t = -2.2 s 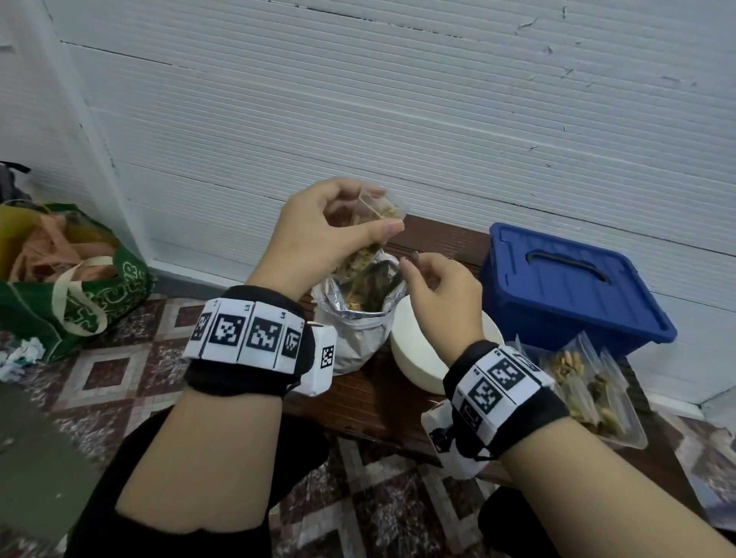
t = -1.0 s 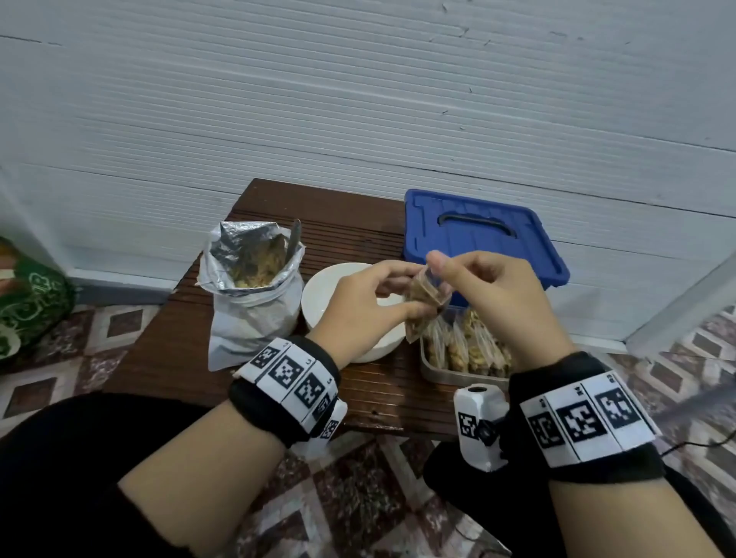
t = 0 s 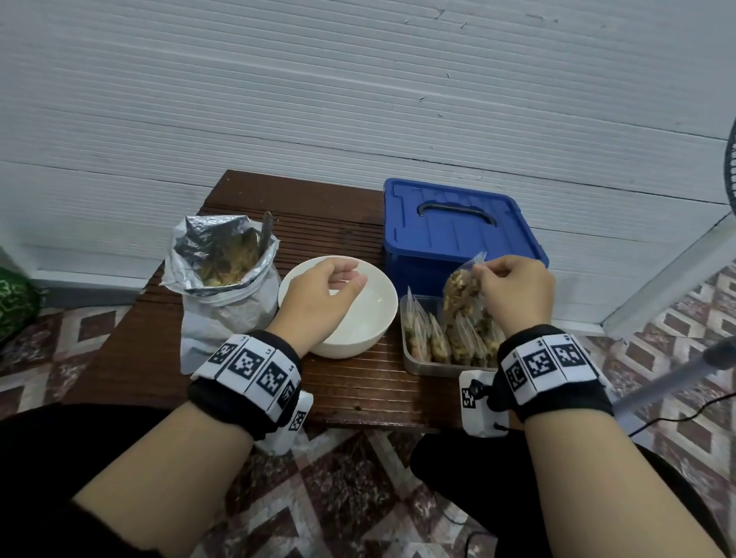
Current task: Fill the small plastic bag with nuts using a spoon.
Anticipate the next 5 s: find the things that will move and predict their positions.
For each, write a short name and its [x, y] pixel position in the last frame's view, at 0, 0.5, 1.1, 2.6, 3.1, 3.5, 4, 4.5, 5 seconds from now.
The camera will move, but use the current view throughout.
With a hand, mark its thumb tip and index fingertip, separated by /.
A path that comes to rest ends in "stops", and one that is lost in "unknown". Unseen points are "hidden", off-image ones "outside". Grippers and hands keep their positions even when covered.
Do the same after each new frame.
small clear plastic bag: [462, 290] [449, 297] [447, 300] hidden hidden hidden hidden hidden [425, 296]
small clear plastic bag: hidden hidden hidden [377, 278] [373, 289] [370, 285] [367, 283] [259, 137] [180, 207]
metal spoon: [266, 232] [266, 232] [266, 232] [266, 232] [266, 232] [266, 232] [266, 232] [256, 231] [246, 229]
left hand: [361, 277]/[357, 264] [357, 304]/[344, 277] [349, 333]/[347, 315] [341, 254]/[360, 255] [396, 323]/[387, 255] [394, 307]/[386, 265] [394, 305]/[383, 260] [290, 145]/[266, 105] [212, 216]/[203, 203]
right hand: [477, 264]/[475, 275] [460, 274]/[479, 272] [454, 269]/[464, 273] [401, 282]/[402, 273] [385, 287]/[385, 278] [401, 269]/[388, 283] [402, 268]/[390, 276] [368, 242]/[359, 262] [246, 223]/[258, 240]

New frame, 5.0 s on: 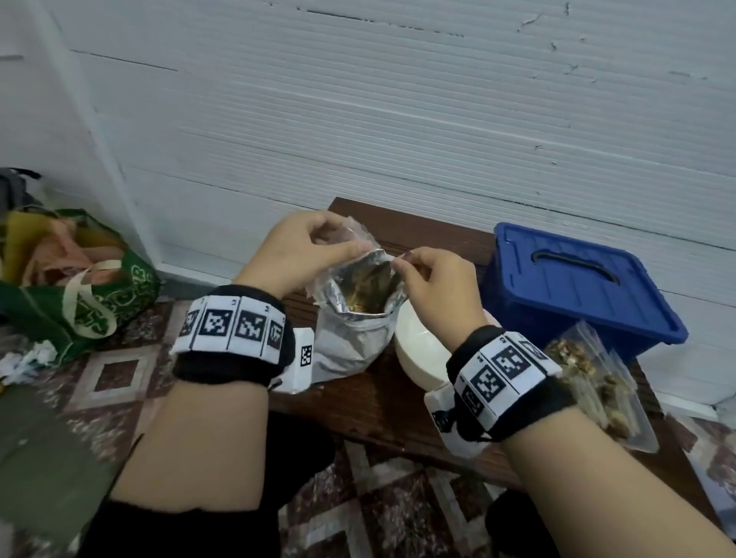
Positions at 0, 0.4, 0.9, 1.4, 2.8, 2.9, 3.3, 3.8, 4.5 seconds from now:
small clear plastic bag: [343, 239] [347, 241] [335, 235] [333, 255] [332, 240] [339, 239] [346, 242] [341, 246] [347, 257]
metal spoon: [386, 263] [379, 272] [406, 277] [431, 250] [415, 246] [401, 260] [385, 272] [408, 280] [436, 231]
left hand: [372, 251]/[358, 237] [370, 252]/[356, 240] [361, 248]/[346, 230] [359, 279]/[350, 245] [357, 244]/[343, 239] [363, 248]/[349, 240] [372, 256]/[356, 243] [365, 266]/[352, 243] [368, 274]/[361, 246]
right hand: [392, 259]/[396, 274] [385, 268]/[381, 277] [447, 244]/[429, 259] [500, 224]/[481, 236] [466, 205]/[449, 214] [431, 223]/[417, 231] [393, 266]/[390, 281] [454, 246]/[434, 256] [500, 187]/[479, 201]

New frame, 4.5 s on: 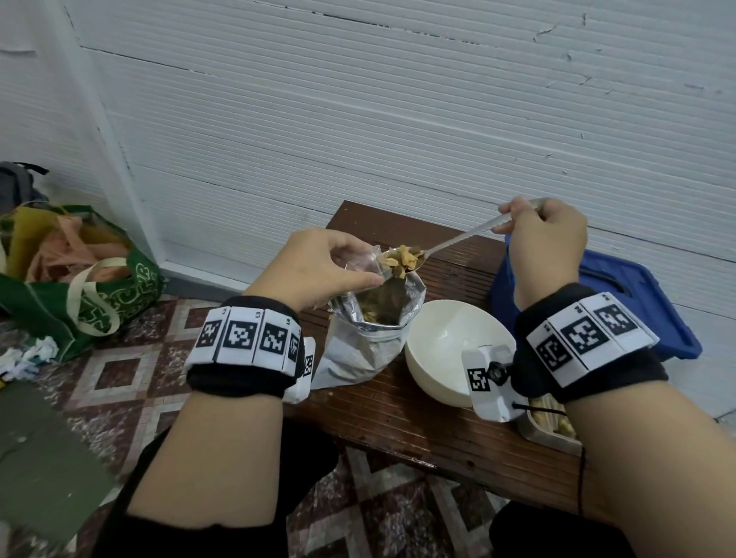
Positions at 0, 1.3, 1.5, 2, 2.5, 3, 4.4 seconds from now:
small clear plastic bag: [363, 265] [360, 249] [361, 249] [362, 251] [360, 251] [366, 268] [368, 256]
metal spoon: [453, 240] [436, 249] [407, 276] [411, 294] [450, 268] [449, 241] [449, 208]
left hand: [385, 282]/[378, 254] [380, 261]/[367, 248] [381, 262]/[369, 252] [383, 263]/[370, 255] [379, 262]/[367, 251] [387, 282]/[376, 258] [390, 268]/[369, 245]
right hand: [520, 199]/[499, 212] [493, 206]/[473, 216] [414, 258]/[404, 265] [423, 270]/[410, 285] [511, 229]/[489, 237] [510, 197]/[486, 210] [510, 162]/[488, 173]

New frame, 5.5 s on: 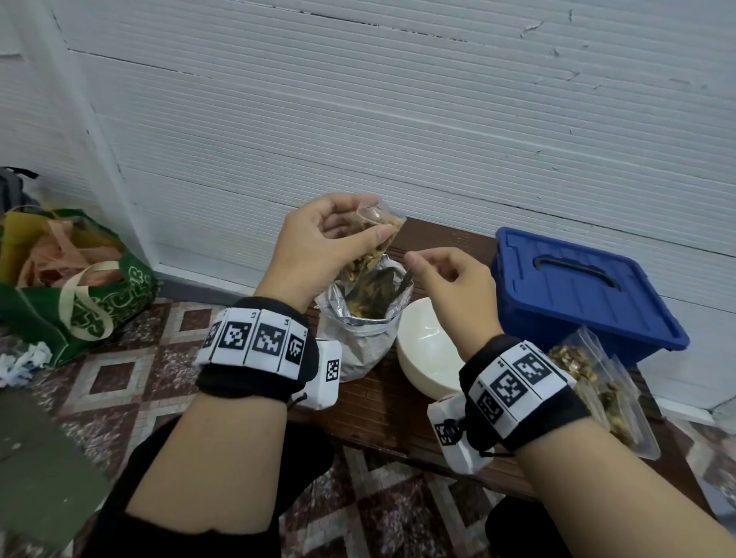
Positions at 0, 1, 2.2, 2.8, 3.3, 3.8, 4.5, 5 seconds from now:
small clear plastic bag: [370, 238] [556, 359] [671, 397] [639, 394] [619, 390] stops
small clear plastic bag: hidden hidden hidden hidden hidden hidden [514, 348] [529, 346]
metal spoon: [401, 285] [412, 274] stops
left hand: [388, 234]/[375, 203] [549, 389]/[550, 337] [526, 376]/[518, 350] [502, 353]/[499, 333] [463, 347]/[459, 320] [447, 378]/[440, 349] [503, 331]/[503, 324] [531, 362]/[530, 310]
right hand: [412, 255]/[412, 262] [565, 324]/[556, 349] [682, 372]/[679, 388] [645, 366]/[643, 378] [648, 350]/[658, 358] [628, 332]/[634, 336] [555, 340]/[553, 324] [541, 345]/[532, 352]

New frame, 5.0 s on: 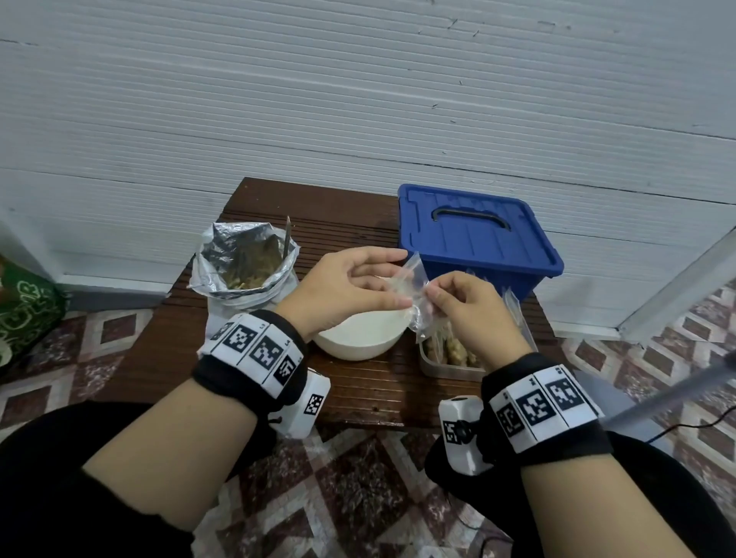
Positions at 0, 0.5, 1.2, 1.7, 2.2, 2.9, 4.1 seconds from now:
small clear plastic bag: [412, 291] [410, 295] [388, 289] [379, 273] [194, 166] [219, 232] [218, 244]
metal spoon: [286, 237] [286, 237] [286, 237] [286, 237] [286, 237] [267, 252] [305, 207]
left hand: [407, 305]/[407, 256] [421, 315]/[419, 257] [415, 316]/[409, 269] [405, 297]/[396, 244] [240, 186]/[207, 141] [248, 254]/[238, 217] [251, 268]/[240, 225]
right hand: [426, 289]/[419, 296] [412, 288]/[403, 297] [409, 269]/[412, 286] [429, 255]/[414, 273] [291, 219]/[309, 215] [269, 243]/[271, 258] [347, 154]/[326, 173]

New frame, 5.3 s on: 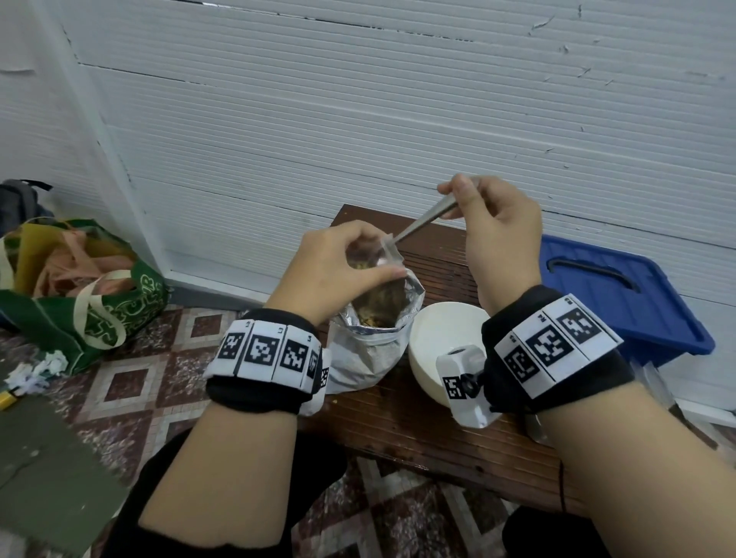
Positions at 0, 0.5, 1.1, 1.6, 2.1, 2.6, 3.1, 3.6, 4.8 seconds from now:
small clear plastic bag: [373, 260] [343, 247] [352, 256] [344, 257] [362, 271] [369, 268] [354, 258] [353, 260] [373, 272]
metal spoon: [421, 221] [447, 227] [402, 283] [431, 278] [441, 250] [421, 226] [418, 267] [400, 287] [437, 238]
left hand: [409, 275]/[395, 248] [375, 257]/[354, 237] [382, 271]/[366, 250] [374, 279]/[355, 250] [390, 297]/[378, 256] [399, 285]/[380, 257] [381, 273]/[361, 254] [385, 278]/[362, 257] [399, 294]/[383, 252]
right hand: [460, 178]/[439, 192] [519, 167]/[497, 178] [410, 269]/[400, 284] [497, 235]/[473, 249] [516, 203]/[489, 217] [472, 174]/[451, 186] [458, 217]/[440, 225] [405, 274]/[398, 289] [496, 184]/[470, 204]

